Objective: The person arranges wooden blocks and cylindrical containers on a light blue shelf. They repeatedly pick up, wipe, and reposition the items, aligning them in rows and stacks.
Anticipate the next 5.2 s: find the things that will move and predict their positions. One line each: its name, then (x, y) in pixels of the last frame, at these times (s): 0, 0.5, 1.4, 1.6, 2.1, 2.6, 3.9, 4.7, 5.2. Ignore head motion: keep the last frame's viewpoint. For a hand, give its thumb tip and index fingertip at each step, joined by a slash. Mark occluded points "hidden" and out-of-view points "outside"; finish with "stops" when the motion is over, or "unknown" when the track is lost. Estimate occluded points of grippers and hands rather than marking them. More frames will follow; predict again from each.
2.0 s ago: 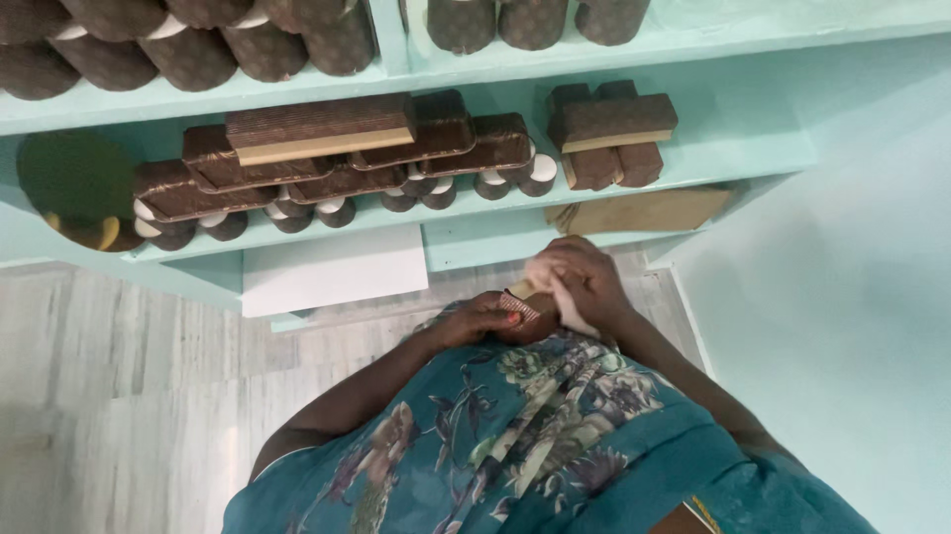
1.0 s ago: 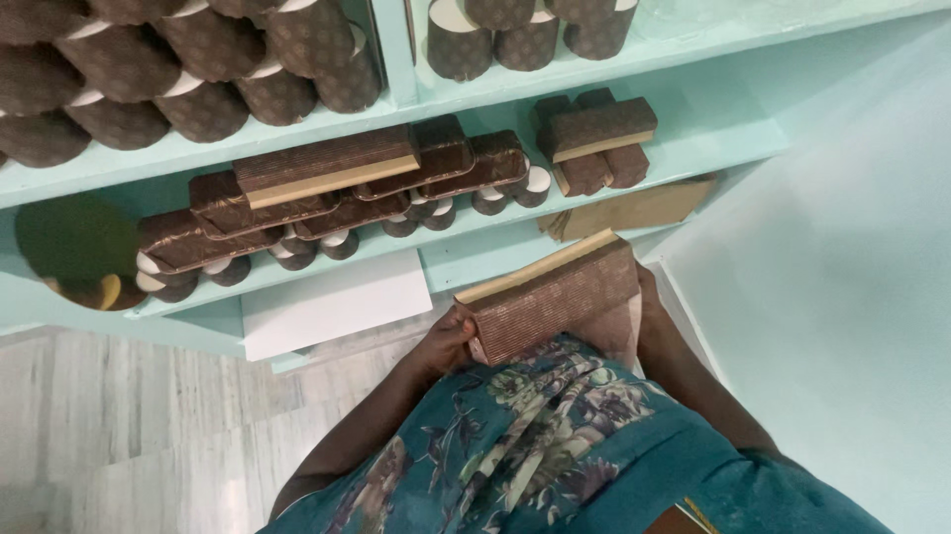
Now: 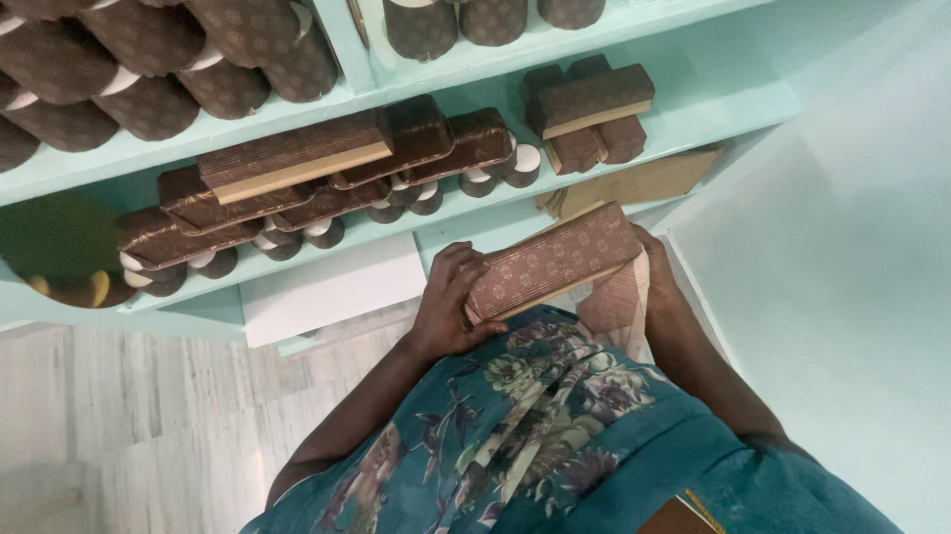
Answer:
brown rectangular loaf mold: (553, 264) (534, 271) (513, 302) (518, 296) (557, 258) (588, 239) (594, 113) (628, 91) (628, 91)
pale pink cloth: (618, 306) (615, 268) (521, 299) (584, 304) (629, 315) (652, 293) (707, 224) (706, 230) (684, 230)
brown paper cup with white base: hidden hidden hidden hidden hidden hidden outside outside (498, 80)
left hand: (506, 328)/(484, 258) (498, 299)/(486, 254) (503, 314)/(496, 274) (489, 307)/(481, 272) (505, 299)/(502, 245) (555, 277)/(556, 225) (648, 137)/(616, 121) (680, 120)/(668, 92) unknown
right hand: (623, 225)/(599, 224) (611, 223)/(623, 200) (525, 315)/(508, 289) (575, 300)/(557, 282) (618, 262)/(600, 257) (637, 245)/(621, 246) (695, 179)/(681, 190) (688, 187)/(675, 196) (663, 196)/(655, 212)

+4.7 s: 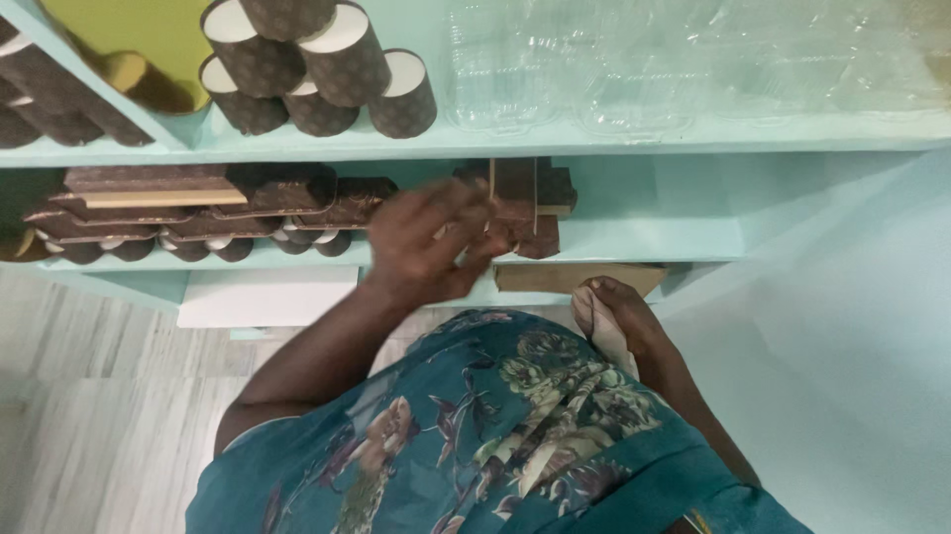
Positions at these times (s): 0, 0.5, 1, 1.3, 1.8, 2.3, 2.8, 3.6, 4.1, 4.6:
pale pink cloth: (603, 328) (577, 323) (560, 330) (543, 366) (417, 424) (389, 470) (381, 460) (387, 483) (391, 475) (410, 475)
brown paper cup with white base: (285, 13) (376, 144) (442, 238) (474, 283) (407, 377) (387, 408) (384, 405) (391, 425) (394, 423) (412, 438)
right hand: (596, 280)/(584, 285) (564, 284)/(555, 297) (561, 287)/(545, 297) (518, 355)/(511, 337) (417, 412)/(416, 379) (384, 445)/(364, 425) (393, 441)/(375, 432) (391, 457)/(374, 451) (403, 455)/(389, 453) (423, 454)/(417, 455)

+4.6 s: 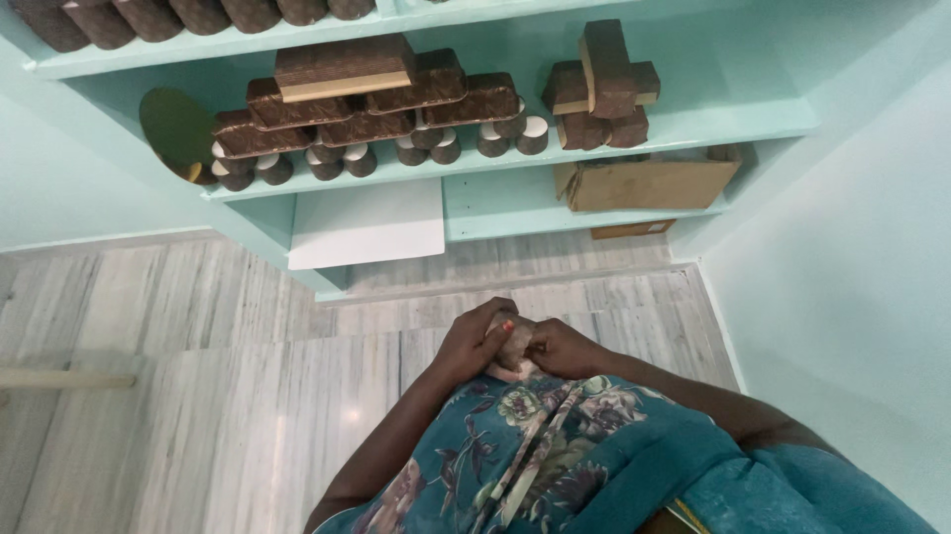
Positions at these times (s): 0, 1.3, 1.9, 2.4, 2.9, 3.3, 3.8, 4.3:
brown rectangular loaf mold: (608, 68) (608, 68) (608, 68) (608, 68) (608, 67) (723, 59) (780, 46) (780, 46)
brown rectangular loaf mold: (602, 86) (602, 86) (602, 86) (602, 86) (602, 70) (706, 55) (721, 44) (721, 44)
brown rectangular loaf mold: (582, 126) (582, 126) (582, 126) (554, 126) (568, 125) (668, 109) (680, 101) (680, 101)
brown rectangular loaf mold: (627, 126) (627, 126) (627, 126) (605, 124) (619, 122) (726, 111) (742, 112) (742, 112)
pale pink cloth: (514, 371) (565, 275) (638, 231) (646, 183) (658, 190) (744, 189) (733, 234) (698, 250)
brown paper cup with white base: (513, 340) (517, 296) (534, 242) hidden hidden hidden hidden hidden
left hand: (510, 323)/(512, 301) (505, 273)/(522, 269) (528, 216)/(537, 219) (547, 190)/(539, 158) (570, 183)/(565, 153) (666, 158)/(685, 131) (594, 144)/(596, 113) (553, 150)/(554, 124)
right hand: (525, 351)/(519, 353) (584, 247)/(575, 240) (612, 195)/(613, 168) (595, 185)/(576, 150) (605, 184)/(593, 163) (694, 170)/(694, 148) (720, 196)/(727, 161) (669, 224)/(666, 201)

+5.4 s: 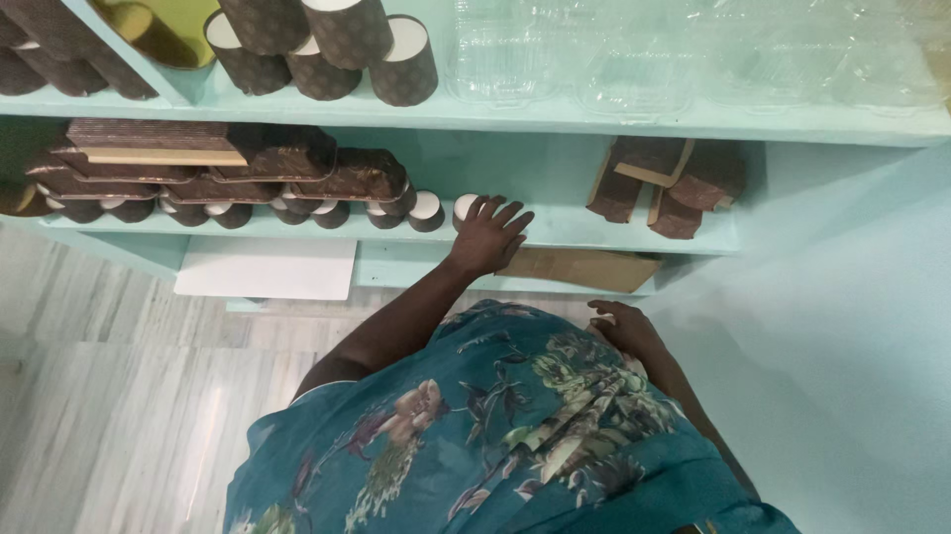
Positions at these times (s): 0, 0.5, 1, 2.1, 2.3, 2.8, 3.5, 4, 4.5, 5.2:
pale pink cloth: (618, 349) (592, 330) (593, 324) (526, 324) (525, 327) (520, 307) (523, 307) (541, 315) stops
brown paper cup with white base: (348, 30) (348, 30) (362, 19) (521, 290) (525, 294) (445, 189) (444, 194) stops
brown paper cup with white base: (403, 61) (403, 61) (403, 61) (403, 61) (403, 61) (403, 61) (403, 61) (403, 61) (403, 61) (450, 187)
right hand: (590, 321)/(589, 300) (575, 322)/(572, 304) (582, 321)/(579, 306) (523, 294)/(516, 282) (523, 311)/(512, 292) (530, 310)/(516, 299) (530, 312)/(520, 298) (546, 317)/(538, 305) (544, 315)/(534, 305) (550, 310)/(537, 298)

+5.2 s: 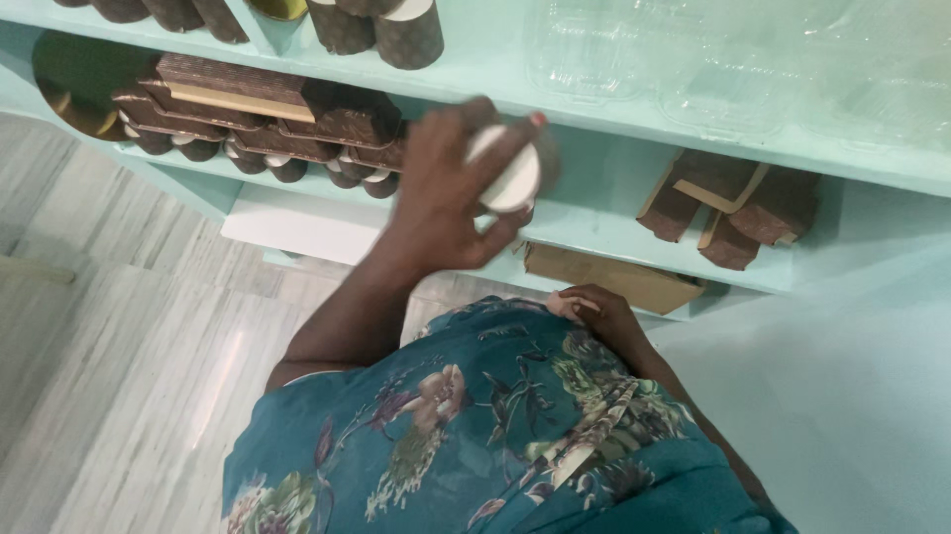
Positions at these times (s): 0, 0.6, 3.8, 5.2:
pale pink cloth: (566, 306) (574, 298) (596, 304) (593, 307)
brown paper cup with white base: (513, 166) (584, 258) (599, 207) (599, 207)
left hand: (515, 207)/(530, 124) (575, 249)/(584, 214) unknown
right hand: (577, 306)/(565, 292) (597, 277)/(591, 249) (607, 299)/(590, 284) (607, 312)/(590, 294)

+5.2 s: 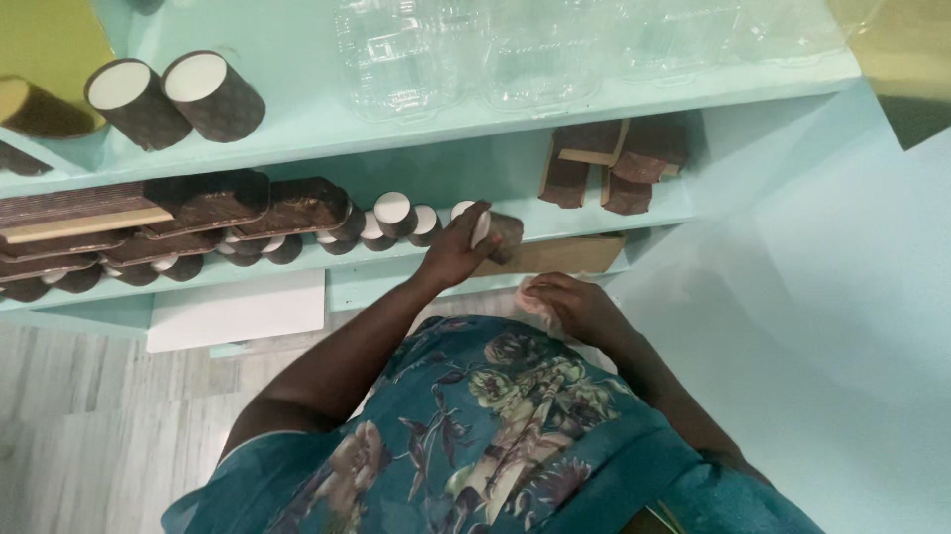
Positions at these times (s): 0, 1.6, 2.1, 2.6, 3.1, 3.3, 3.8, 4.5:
pale pink cloth: (535, 304) (560, 312) (546, 308) (532, 315) (551, 288) (529, 305) (516, 326) (516, 318)
brown paper cup with white base: (498, 236) hidden (459, 217) stops
brown paper cup with white base: (214, 96) (214, 96) (225, 91) (234, 86) (491, 276) (498, 275) (504, 297) (494, 281)
left hand: (498, 237)/(486, 203) (497, 231)/(505, 202) unknown
right hand: (549, 305)/(528, 293) (569, 309)/(552, 302) (554, 307)/(535, 299) (532, 315)/(521, 308) (551, 258)/(544, 241) (531, 277)/(520, 253) (513, 307)/(499, 293) (519, 308)/(509, 302)

